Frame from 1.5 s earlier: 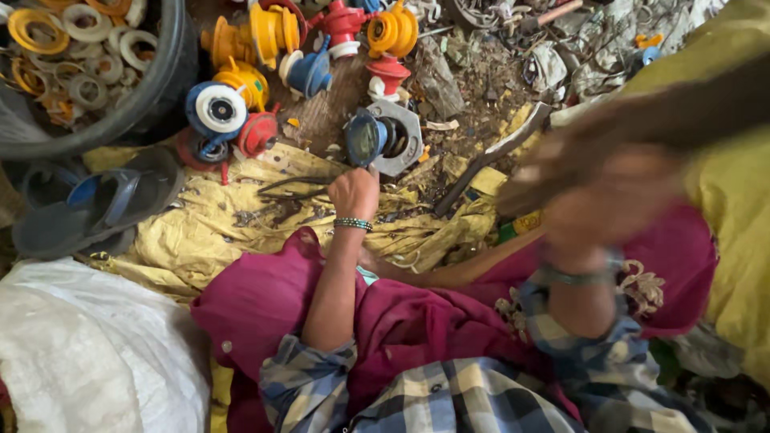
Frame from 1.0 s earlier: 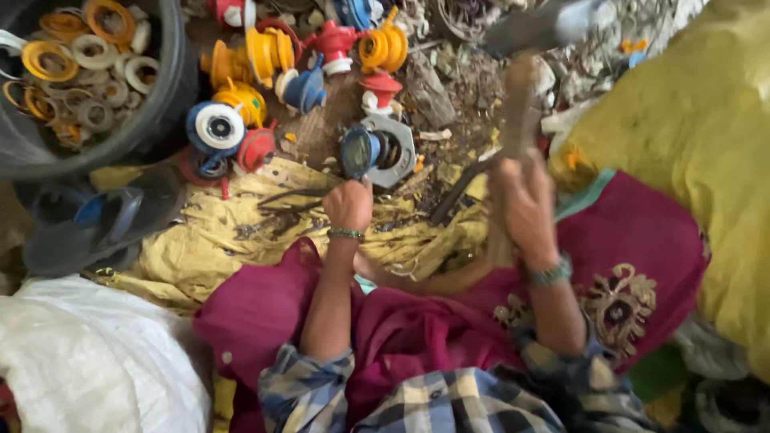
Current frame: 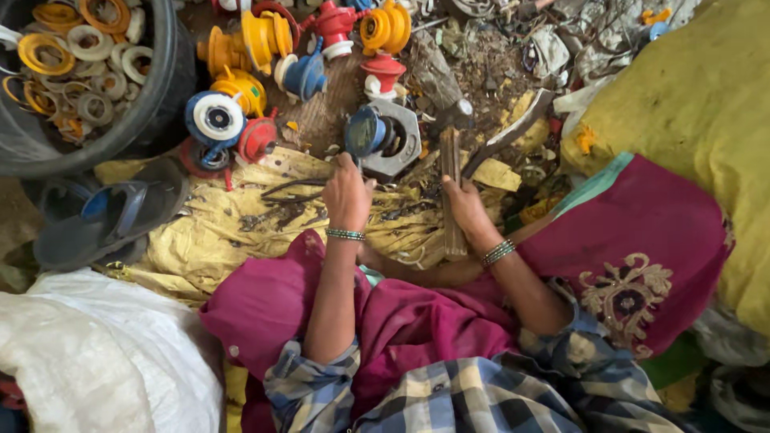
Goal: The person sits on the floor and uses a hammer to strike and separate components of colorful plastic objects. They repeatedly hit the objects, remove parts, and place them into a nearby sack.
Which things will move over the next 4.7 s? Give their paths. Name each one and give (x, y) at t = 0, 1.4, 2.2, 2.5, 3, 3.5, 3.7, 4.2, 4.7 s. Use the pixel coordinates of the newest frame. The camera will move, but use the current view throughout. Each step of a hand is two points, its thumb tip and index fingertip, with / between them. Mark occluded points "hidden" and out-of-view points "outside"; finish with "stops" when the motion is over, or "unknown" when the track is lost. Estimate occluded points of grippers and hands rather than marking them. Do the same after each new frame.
wooden-handled hammer: (451, 166) (453, 174) (455, 173) (454, 171) (452, 171) (442, 163) (437, 155) (446, 137) (430, 160)
dark blue plastic valve: (368, 132) (382, 122) (367, 123) (359, 134) (367, 122) stops
left hand: (368, 175)/(348, 161) (373, 144)/(366, 132) (378, 139)/(364, 138) (378, 137)/(360, 153) (363, 146)/(362, 129) (360, 143)/(360, 140) (360, 142)/(361, 144) (359, 138)/(363, 135) (381, 128)/(366, 136)
right hand: (444, 171)/(440, 183) (449, 170)/(438, 180) (450, 169)/(440, 183) (450, 169)/(440, 183) (444, 170)/(438, 179) (431, 191)/(438, 191) (430, 191)/(441, 178) (441, 177)/(449, 161) (425, 190)/(438, 183)

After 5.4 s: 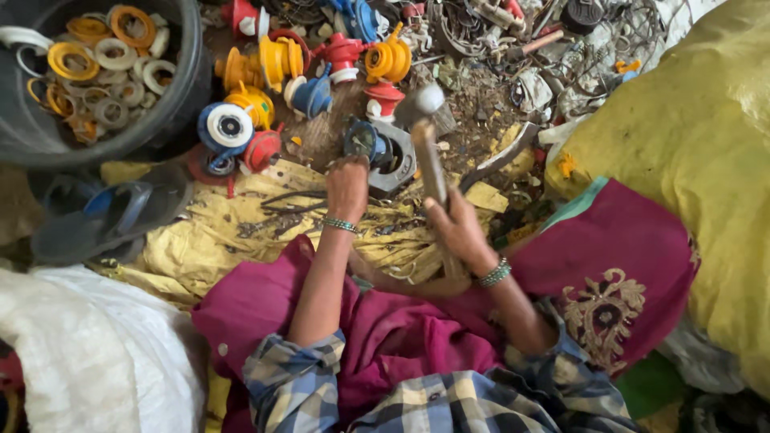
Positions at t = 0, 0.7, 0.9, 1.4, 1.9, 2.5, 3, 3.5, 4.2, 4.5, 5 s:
wooden-handled hammer: (431, 171) (455, 169) (526, 122) (444, 183) (636, 126) (547, 127) (447, 183) (463, 207) (418, 261) (422, 261) (448, 262)
dark blue plastic valve: (365, 143) (364, 145) (365, 145) (365, 148) (363, 154) (362, 153) (390, 128) (390, 128) (418, 156) (403, 158) (401, 199)
left hand: (363, 165)/(364, 167) (363, 167)/(365, 165) (364, 168)/(366, 168) (362, 167)/(365, 169) (364, 178)/(366, 181) (358, 178)/(357, 177) (349, 181)/(346, 187) (344, 188)/(339, 171) (412, 168)/(427, 138) (401, 167)/(399, 137) (391, 173)/(386, 144)
right hand: (430, 202)/(435, 193) (449, 193)/(450, 191) (508, 175)/(502, 166) (441, 200)/(445, 203) (545, 185)/(534, 173) (525, 189)/(511, 178) (445, 199)/(445, 203) (459, 217)/(450, 231) (409, 266)/(399, 282) (405, 265)/(413, 252) (402, 210)/(407, 168)

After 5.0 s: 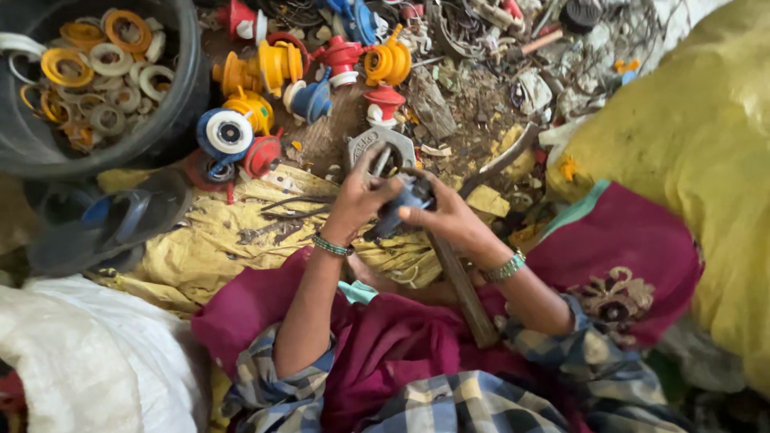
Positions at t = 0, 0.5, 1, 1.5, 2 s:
dark blue plastic valve: (403, 202) (415, 185) (386, 174) (400, 176) (409, 182)
left hand: (393, 177)/(387, 147) (404, 183)/(400, 172) (406, 194)/(359, 143) (409, 182)/(386, 151) (415, 192)/(398, 194)
right hand: (405, 214)/(409, 171) (438, 187)/(429, 172) (418, 196)/(412, 167) (420, 188)/(407, 175) (434, 178)/(421, 188)

